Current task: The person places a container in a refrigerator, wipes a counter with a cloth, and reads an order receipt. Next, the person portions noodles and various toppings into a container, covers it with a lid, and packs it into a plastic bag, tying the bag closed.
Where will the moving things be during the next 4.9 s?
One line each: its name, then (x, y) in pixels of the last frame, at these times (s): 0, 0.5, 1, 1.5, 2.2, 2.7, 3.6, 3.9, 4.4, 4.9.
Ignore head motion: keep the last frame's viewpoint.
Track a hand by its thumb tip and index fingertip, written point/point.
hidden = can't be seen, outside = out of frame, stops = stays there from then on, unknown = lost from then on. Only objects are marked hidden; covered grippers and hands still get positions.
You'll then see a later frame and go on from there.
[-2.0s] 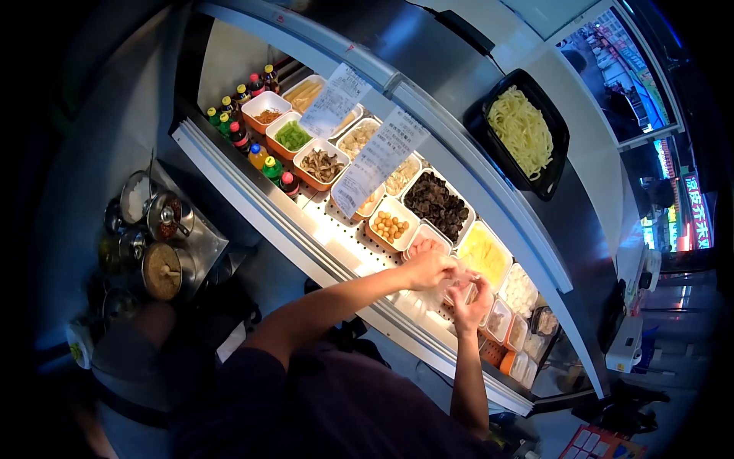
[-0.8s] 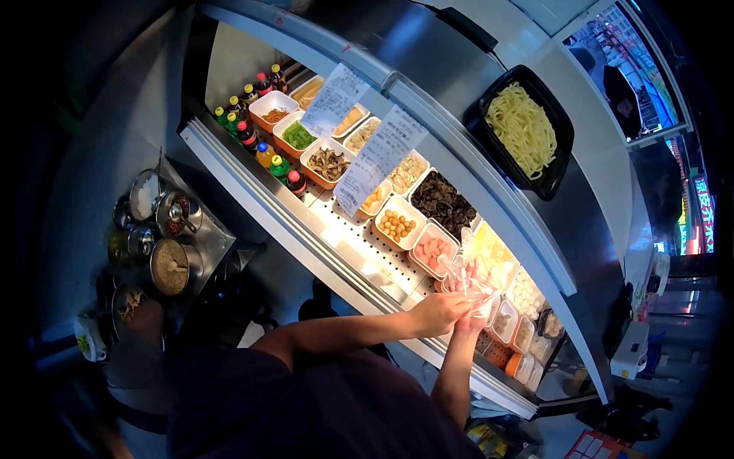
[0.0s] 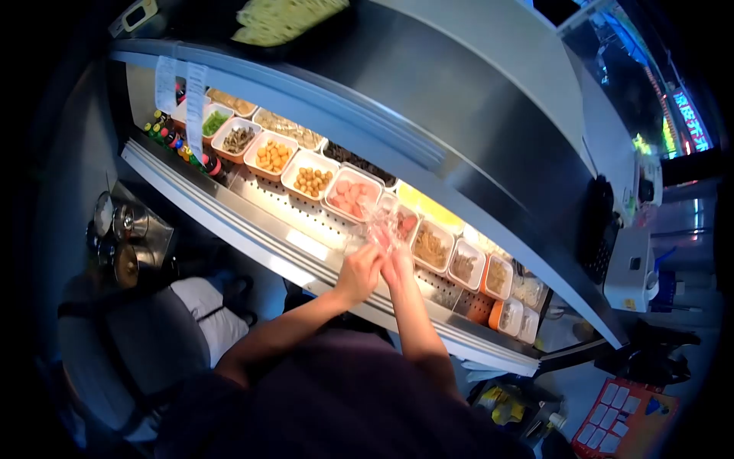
black plastic container of noodles: (287, 20) (287, 20) (287, 20) (287, 20) hidden hidden (306, 16) (285, 28) (237, 225) (280, 240)
handful of potato slices: hidden hidden hidden hidden (433, 202) (430, 190) (401, 253) (353, 140) (220, 270) (274, 262)
left hand: (384, 265)/(385, 263) (374, 219)/(368, 223) (434, 290)/(437, 276) (433, 282)/(433, 280) (416, 260)/(413, 253) (136, 116)/(136, 98) (235, 26)/(239, 32) (203, 65)/(211, 70) (224, 304)/(213, 264) (265, 285)/(261, 265)
right hand: (390, 227)/(380, 220) (426, 257)/(400, 249) (443, 258)/(431, 241) (427, 252)/(420, 235) (425, 202)/(426, 196) (427, 191)/(423, 184) (407, 247)/(398, 233) (379, 108)/(358, 79) (248, 253)/(230, 222) (405, 180)/(420, 170)

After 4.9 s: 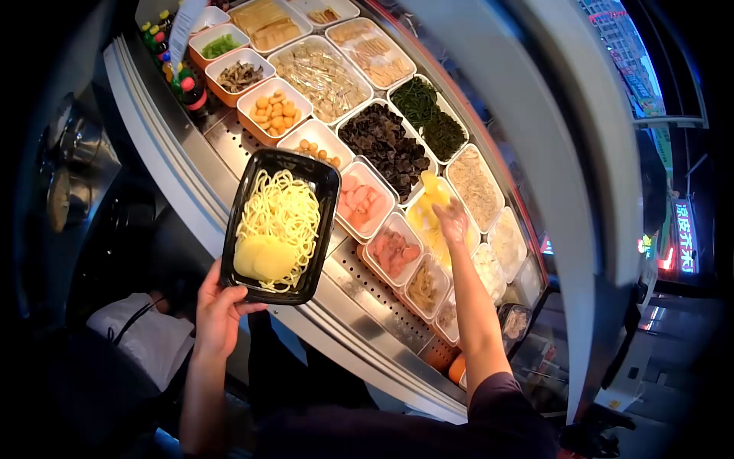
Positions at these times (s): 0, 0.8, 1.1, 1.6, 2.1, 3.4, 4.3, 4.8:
black plastic container of noodles: (281, 226) (364, 223) (332, 222) (340, 241) (341, 247) (353, 249) (372, 273) (338, 255)
handful of potato slices: (264, 257) (346, 235) (312, 241) (324, 244) (331, 241) (343, 242) (363, 268) (311, 273)
handful of pink sausage slices: hidden hidden hidden hidden hidden (355, 233) (388, 268) (338, 264)
left hand: (240, 288)/(240, 253) (327, 256)/(329, 229) (292, 267)/(290, 234) (302, 270)/(303, 239) (309, 265)/(309, 234) (328, 259)/(330, 230) (340, 281)/(349, 252) (288, 295)/(293, 259)
right hand: (436, 205)/(452, 201) (423, 230)/(423, 227) (386, 293)/(393, 285) (422, 328)/(427, 312) (431, 304)/(435, 288) (438, 311)/(442, 295) (435, 294)/(438, 277) (433, 308)/(435, 292)

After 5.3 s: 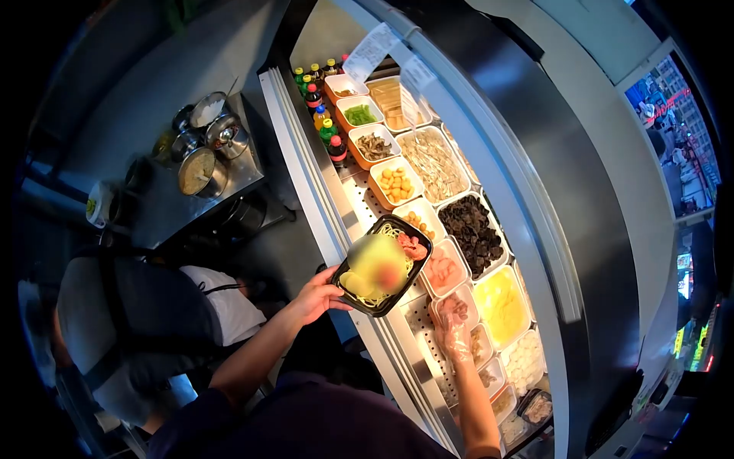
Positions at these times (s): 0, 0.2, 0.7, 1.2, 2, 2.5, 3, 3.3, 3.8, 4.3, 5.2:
black plastic container of noodles: (382, 265) (372, 227) (354, 171) (338, 126) (349, 92) (350, 92) (353, 97) (353, 98) (366, 101) (374, 106) (367, 106)
handful of potato slices: (360, 281) (351, 241) (337, 184) (324, 139) (341, 103) (341, 103) (345, 108) (346, 108) (360, 112) (367, 115) (358, 117)
handful of pink sausage slices: (388, 275) (378, 235) (361, 175) (346, 131) (357, 91) (357, 92) (362, 96) (361, 97) (373, 100) hidden hidden
handful of red meat slices: (412, 246) (401, 210) (377, 152) (357, 107) (359, 74) (359, 76) (363, 80) (362, 83) (376, 88) stops
bunch of pale tofu skin strips: hidden hidden hidden (438, 109) (438, 109) (436, 109) (441, 111) (444, 99) (442, 69) (382, 105) (373, 107)
left hand: (341, 291)/(350, 268) (330, 250)/(342, 230) (318, 192)/(329, 178) (308, 148)/(314, 136) (329, 110)/(332, 103) (330, 110)/(332, 104) (333, 115)/(334, 109) (336, 115)/(338, 109) (350, 117)/(351, 113) (356, 122)/(362, 113) (346, 124)/(349, 120)
right hand: (445, 317)/(446, 302) (437, 317)/(445, 298) (400, 234)/(410, 236) (423, 156)/(427, 159) (441, 117)/(438, 118) (435, 112)/(438, 109) (438, 113)/(437, 110) (445, 93)/(447, 91) (441, 64)/(445, 59) (383, 95)/(383, 86) (436, 98)/(437, 97)

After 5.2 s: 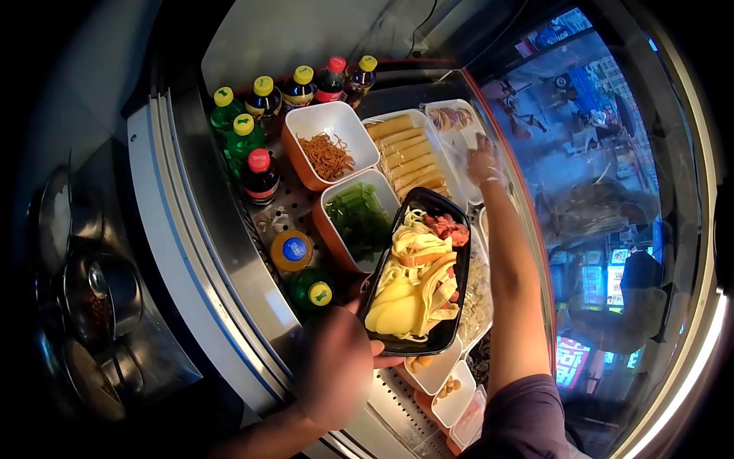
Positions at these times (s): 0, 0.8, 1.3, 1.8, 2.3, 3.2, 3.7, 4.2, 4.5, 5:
black plastic container of noodles: (417, 272) (385, 288) (241, 327) (256, 360) (264, 361) (275, 374) (311, 391) (312, 391) (255, 355) (220, 334)
handful of potato slices: (397, 308) (338, 334) (225, 385) (242, 409) (245, 403) (254, 403) (283, 421) (280, 421) (222, 393) (197, 379)
handful of pink sausage slices: hidden (419, 305) (266, 333) (282, 361) (290, 362) (317, 392) (351, 415) (348, 406) (280, 368) (247, 350)
handful of red meat slices: (447, 228) (441, 205) (270, 238) (280, 289) (293, 294) (311, 324) (305, 311) (299, 299) (296, 292) (259, 259)
bunch of pale tofu skin strips: (425, 264) (381, 258) (231, 300) (252, 341) (257, 334) (272, 338) (301, 369) (307, 386) (252, 359) (217, 335)
bunch of green vegetable slices: hidden hidden (361, 211) (352, 208) (368, 228) (373, 388) (312, 434) (304, 447) (251, 329) (212, 301)
small bunch of green vegetable slices: hidden hidden hidden hidden hidden hidden hidden hidden (375, 254) (370, 224)
left hand: (377, 345)/(368, 296) (331, 398)/(323, 330) (225, 434)/(194, 370) (239, 449)/(211, 391) (240, 443)/(214, 384) (241, 438)/(227, 381) (262, 452)/(256, 394) (257, 451)/(257, 395) (210, 429)/(201, 370) (183, 418)/(171, 357)
right hand: (472, 163)/(471, 156) (413, 237)/(413, 217) (373, 232)/(374, 225) (366, 199)/(365, 200) (388, 204)/(388, 199) (379, 367)/(382, 321) (372, 418)/(355, 378) (381, 422)/(366, 418) (416, 243)/(410, 228) (382, 214)/(379, 213)

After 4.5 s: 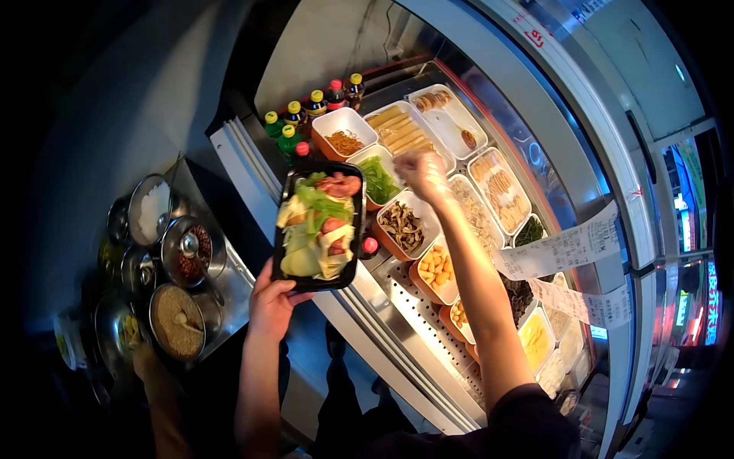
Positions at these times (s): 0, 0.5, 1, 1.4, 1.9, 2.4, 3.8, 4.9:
black plastic container of noodles: (320, 226) (302, 216) (323, 208) (346, 214) (328, 218) (327, 235) (391, 248) (342, 239)
handful of potato slices: (299, 258) (285, 249) (306, 238) (330, 244) (309, 250) (310, 270) (373, 283) hidden
handful of pink sausage slices: (334, 233) (316, 223) (342, 214) (366, 223) (344, 224) (344, 239) hidden hidden
handful of red meat slices: (339, 185) (321, 173) (343, 169) (347, 171) (352, 174) (348, 190) (410, 211) (364, 197)
bunch of pale tofu skin strips: (318, 236) (298, 222) (323, 216) (348, 226) (330, 233) (331, 250) hidden hidden
bunch of green vegetable slices: (320, 201) (301, 191) (325, 185) (344, 191) (329, 197) (326, 213) (388, 227) (344, 213)
small bunch of green vegetable slices: (380, 179) (379, 177) (381, 154) (354, 181) (337, 192) (336, 207) (396, 219) (351, 209)
bunch of gray-brown tripe strips: hidden hidden hidden hidden (398, 221) (406, 228) (384, 266) (328, 260)
left hand: (289, 284)/(286, 250) (272, 276)/(268, 242) (295, 264)/(294, 231) (315, 271)/(316, 235) (298, 278)/(294, 244) (299, 297)/(293, 262) (371, 301)/(365, 267) (313, 296)/(312, 264)
right hand: (400, 167)/(396, 162) (385, 168)/(384, 169) (385, 163)/(384, 158) (374, 185)/(374, 177) (408, 239)/(408, 217) (421, 231)/(423, 226) (406, 286)/(405, 270) (418, 241)/(418, 238)

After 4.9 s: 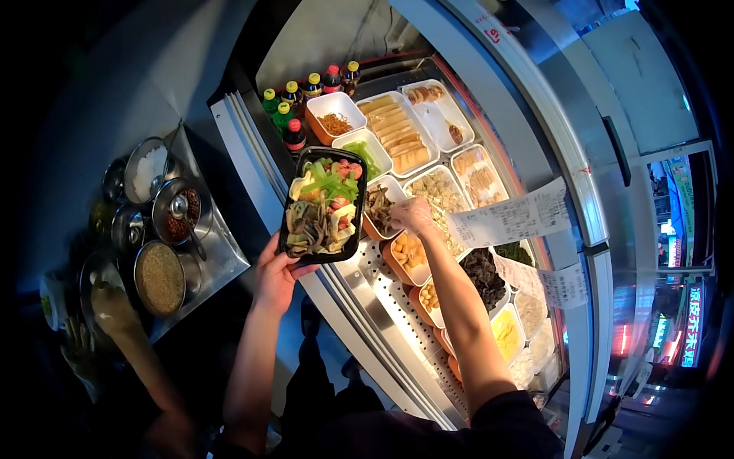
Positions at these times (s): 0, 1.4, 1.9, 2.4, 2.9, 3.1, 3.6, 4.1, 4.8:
black plastic container of noodles: (323, 205) (353, 222) (364, 259) (352, 287) (357, 318) (364, 323) (369, 342) (404, 429) (126, 289)
handful of red meat slices: (347, 170) (384, 187) (397, 226) (383, 252) (384, 285) (392, 290) (406, 309) (459, 385) (104, 238)
bunch of green vegetable slices: (328, 181) (354, 192) (373, 235) (360, 262) (363, 295) (372, 299) (378, 319) (415, 405) (104, 267)
small bunch of green vegetable slices: (335, 180) (360, 188) (381, 237) (368, 264) (371, 295) (379, 301) (387, 321) (427, 400) (106, 260)
bunch of gray-brown tripe strips: (309, 224) (340, 238) (344, 279) (335, 307) (341, 337) (348, 342) (349, 361) (378, 440) (141, 300)
small bunch of gray-brown tripe strips: (387, 210) (356, 228) (362, 273) (349, 296) (353, 324) (360, 329) (363, 349) (394, 435) (129, 292)
left hand: (292, 255)/(294, 226) (319, 268)/(320, 237) (320, 306)/(325, 273) (312, 334)/(318, 303) (323, 361)/(323, 331) (328, 367)/(329, 336) (321, 390)/(325, 357) outside/(342, 450) (158, 351)/(136, 318)
right hand: (395, 220)/(395, 218) (368, 218)/(368, 215) (397, 297)/(403, 285) (421, 364)/(424, 355) (421, 369)/(425, 363) (420, 371)/(424, 364) (423, 369)/(426, 361) (445, 385)/(447, 377) (424, 366)/(424, 360)

